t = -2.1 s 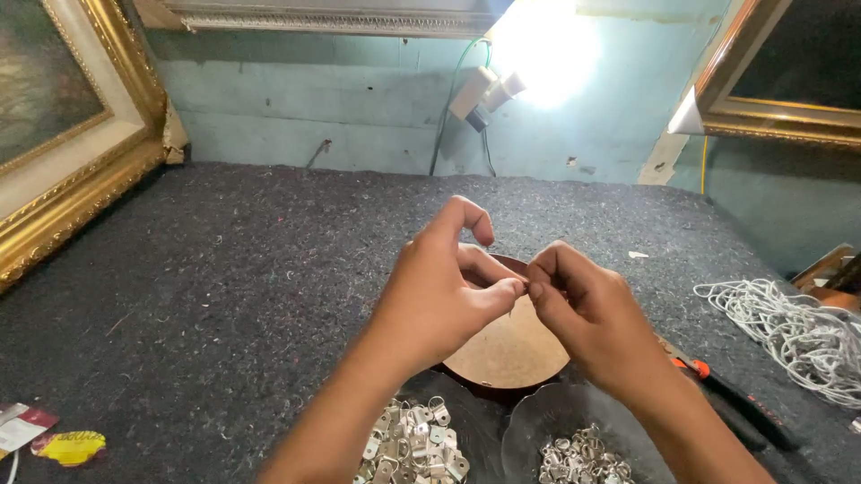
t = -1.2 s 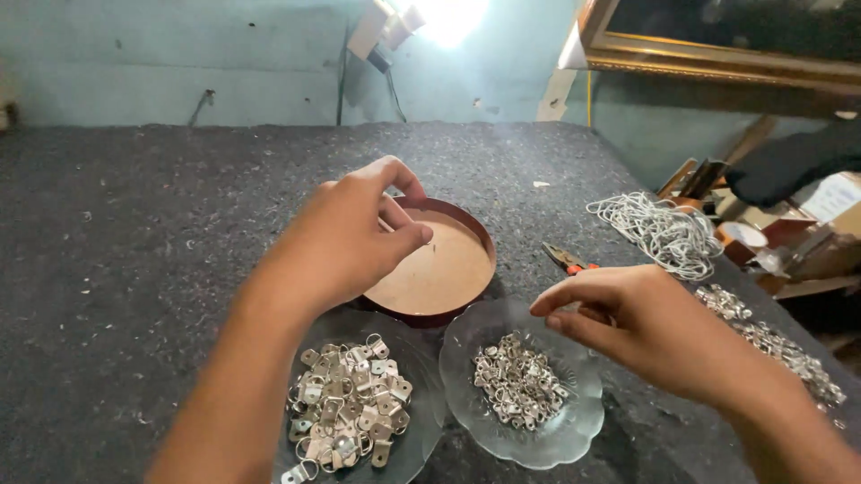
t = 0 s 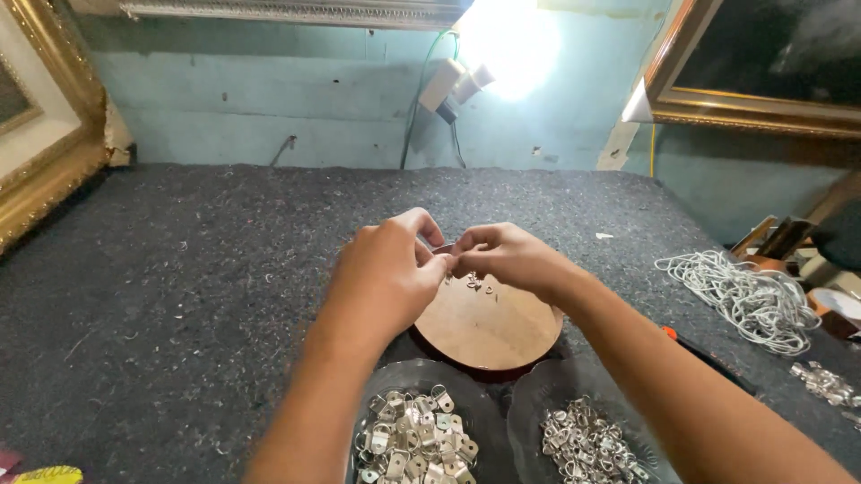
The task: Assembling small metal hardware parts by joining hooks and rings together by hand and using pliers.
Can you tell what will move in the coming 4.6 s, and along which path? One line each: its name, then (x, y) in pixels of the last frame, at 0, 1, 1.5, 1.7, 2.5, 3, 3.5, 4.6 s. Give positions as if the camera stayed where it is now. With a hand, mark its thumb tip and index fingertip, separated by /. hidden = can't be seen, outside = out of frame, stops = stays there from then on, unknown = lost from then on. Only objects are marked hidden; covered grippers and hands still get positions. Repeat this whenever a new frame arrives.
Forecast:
small silver D-ring hanger: hidden hidden hidden hidden hidden hidden (510, 266) (523, 280)
left hand: (441, 265)/(442, 254) (417, 253)/(431, 253) (417, 258)/(435, 252) (419, 257)/(433, 251) (415, 259)/(429, 253) (412, 261)/(427, 253) (471, 273)/(481, 263) (519, 282)/(525, 282)
right hand: (455, 262)/(457, 267) (470, 288)/(483, 286) (462, 293)/(464, 278) (462, 289)/(462, 280) (463, 292)/(467, 280) (467, 288)/(468, 271) (514, 260)/(540, 255) (530, 292)/(520, 300)

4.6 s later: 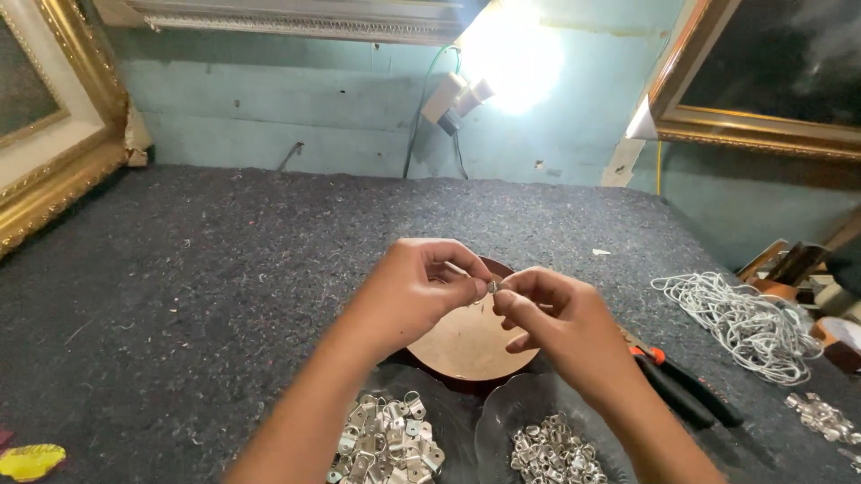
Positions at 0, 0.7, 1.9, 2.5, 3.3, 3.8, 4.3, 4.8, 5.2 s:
small silver D-ring hanger: (492, 286) (500, 292) (504, 282) (512, 277) (501, 301) (511, 298) (509, 299) (505, 281) (509, 272)
left hand: (484, 287)/(492, 287) (485, 287)/(474, 265) (511, 296)/(476, 255) (490, 278)/(464, 244) (490, 293)/(477, 259) (508, 287)/(506, 290) (504, 293)/(504, 297) (497, 271)/(491, 282) (504, 281)/(507, 279)
right hand: (500, 298)/(492, 306) (508, 306)/(517, 312) (512, 281)/(506, 295) (526, 268)/(521, 288) (503, 309)/(506, 295) (515, 302)/(527, 303) (504, 310)/(520, 305) (511, 288)/(508, 278) (512, 281)/(515, 293)

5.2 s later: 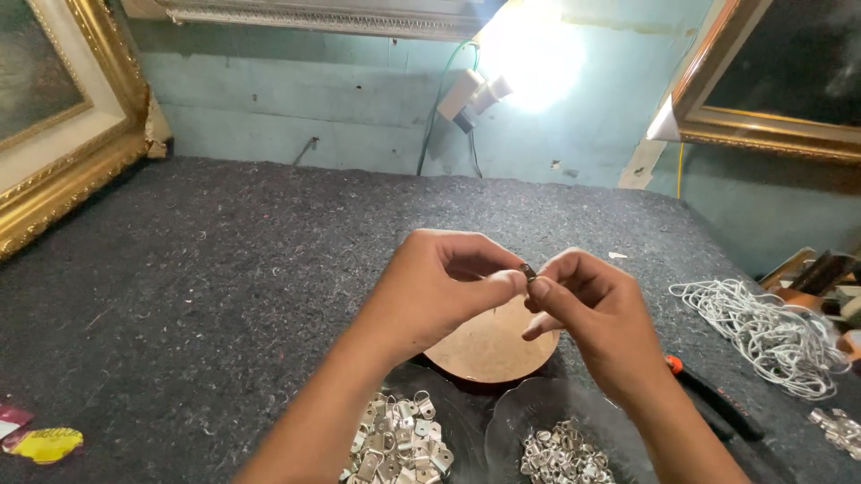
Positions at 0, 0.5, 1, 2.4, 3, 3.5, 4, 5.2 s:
small silver D-ring hanger: (529, 273) (536, 278) (548, 286) (540, 281) (551, 287) (553, 292) (626, 393) hidden
left hand: (524, 282)/(527, 281) (531, 284)/(536, 292) (537, 298)/(550, 294) (531, 275)/(535, 290) (543, 283)/(548, 295) (549, 285)/(545, 311) (501, 260)/(502, 282) (448, 267)/(453, 263)
right hand: (531, 283)/(534, 294) (531, 288)/(536, 303) (553, 294)/(565, 307) (547, 285)/(549, 306) (563, 300)/(574, 321) (562, 307)/(563, 323) (634, 404)/(606, 399) (485, 298)/(488, 285)

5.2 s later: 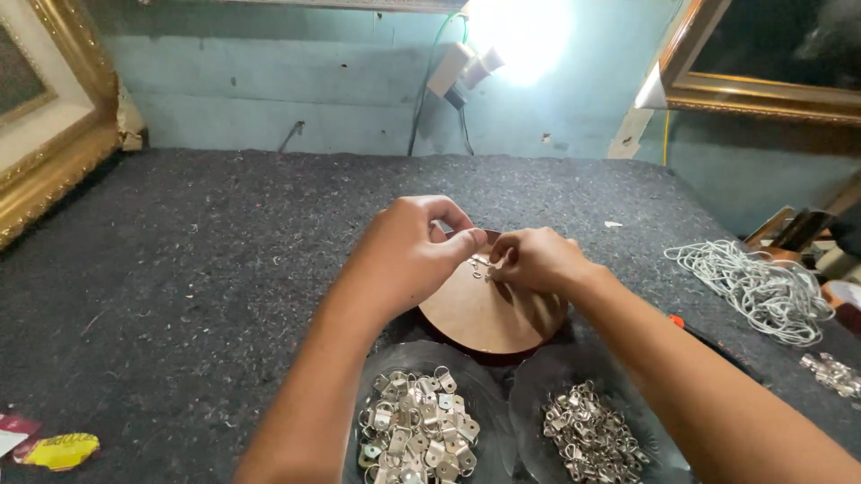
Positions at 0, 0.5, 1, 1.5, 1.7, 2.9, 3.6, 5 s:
small silver D-ring hanger: hidden hidden (489, 238) (460, 218) (464, 221) (481, 237) (559, 251) (556, 261)
left hand: (470, 239)/(471, 235) (463, 239)/(464, 236) (460, 244)/(461, 241) (464, 230)/(456, 222) (448, 217)/(443, 212) (468, 241)/(480, 227) (534, 246)/(546, 244) (542, 263)/(544, 258)
right hand: (491, 273)/(492, 260) (478, 258)/(482, 257) (493, 237)/(490, 236) (471, 235)/(465, 217) (476, 244)/(473, 239) (478, 250)/(484, 236) (587, 269)/(609, 245) (557, 261)/(565, 239)

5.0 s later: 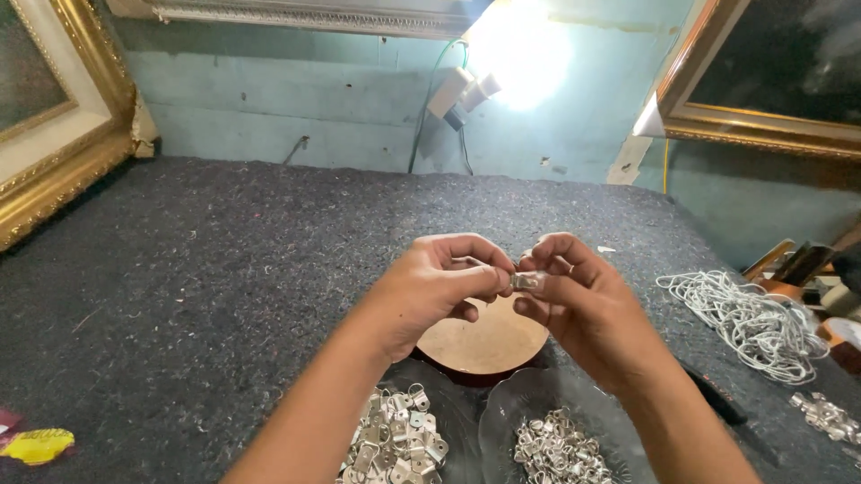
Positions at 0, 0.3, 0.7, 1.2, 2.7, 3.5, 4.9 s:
small silver D-ring hanger: (525, 282) (507, 273) (521, 275) (517, 276) (517, 274) (513, 269) (527, 257)
left hand: (507, 284)/(510, 279) (496, 274)/(501, 261) (510, 278)/(519, 273) (493, 278)/(489, 249) (508, 277)/(506, 272) (504, 268)/(505, 271) (518, 257)/(524, 263)
right hand: (527, 283)/(537, 262) (512, 277)/(508, 276) (523, 279)/(530, 295) (542, 265)/(520, 262) (522, 273)/(521, 280) (513, 278)/(518, 280) (530, 268)/(547, 275)

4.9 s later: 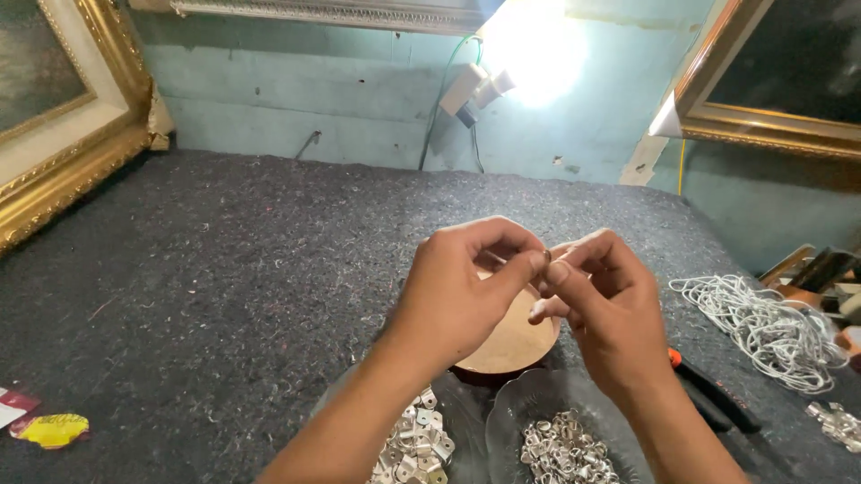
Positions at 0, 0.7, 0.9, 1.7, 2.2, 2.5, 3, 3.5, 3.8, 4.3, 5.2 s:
left hand: (538, 258)/(544, 264) (544, 263)/(561, 269) (539, 259)/(555, 258) (537, 256)/(534, 279) (537, 261)/(554, 264) (538, 261)/(562, 268) (528, 241)/(531, 265) (535, 248)/(544, 259) (540, 258)/(550, 271) (531, 247)/(533, 264) (496, 314)/(494, 330)
right hand: (549, 269)/(566, 277) (559, 266)/(557, 263) (556, 267)/(560, 260) (536, 279)/(544, 278) (548, 264)/(549, 260) (551, 263)/(555, 260) (540, 269)/(539, 255) (538, 265)/(539, 275) (543, 264)/(542, 274) (542, 263)/(538, 282) (653, 402)/(626, 376)

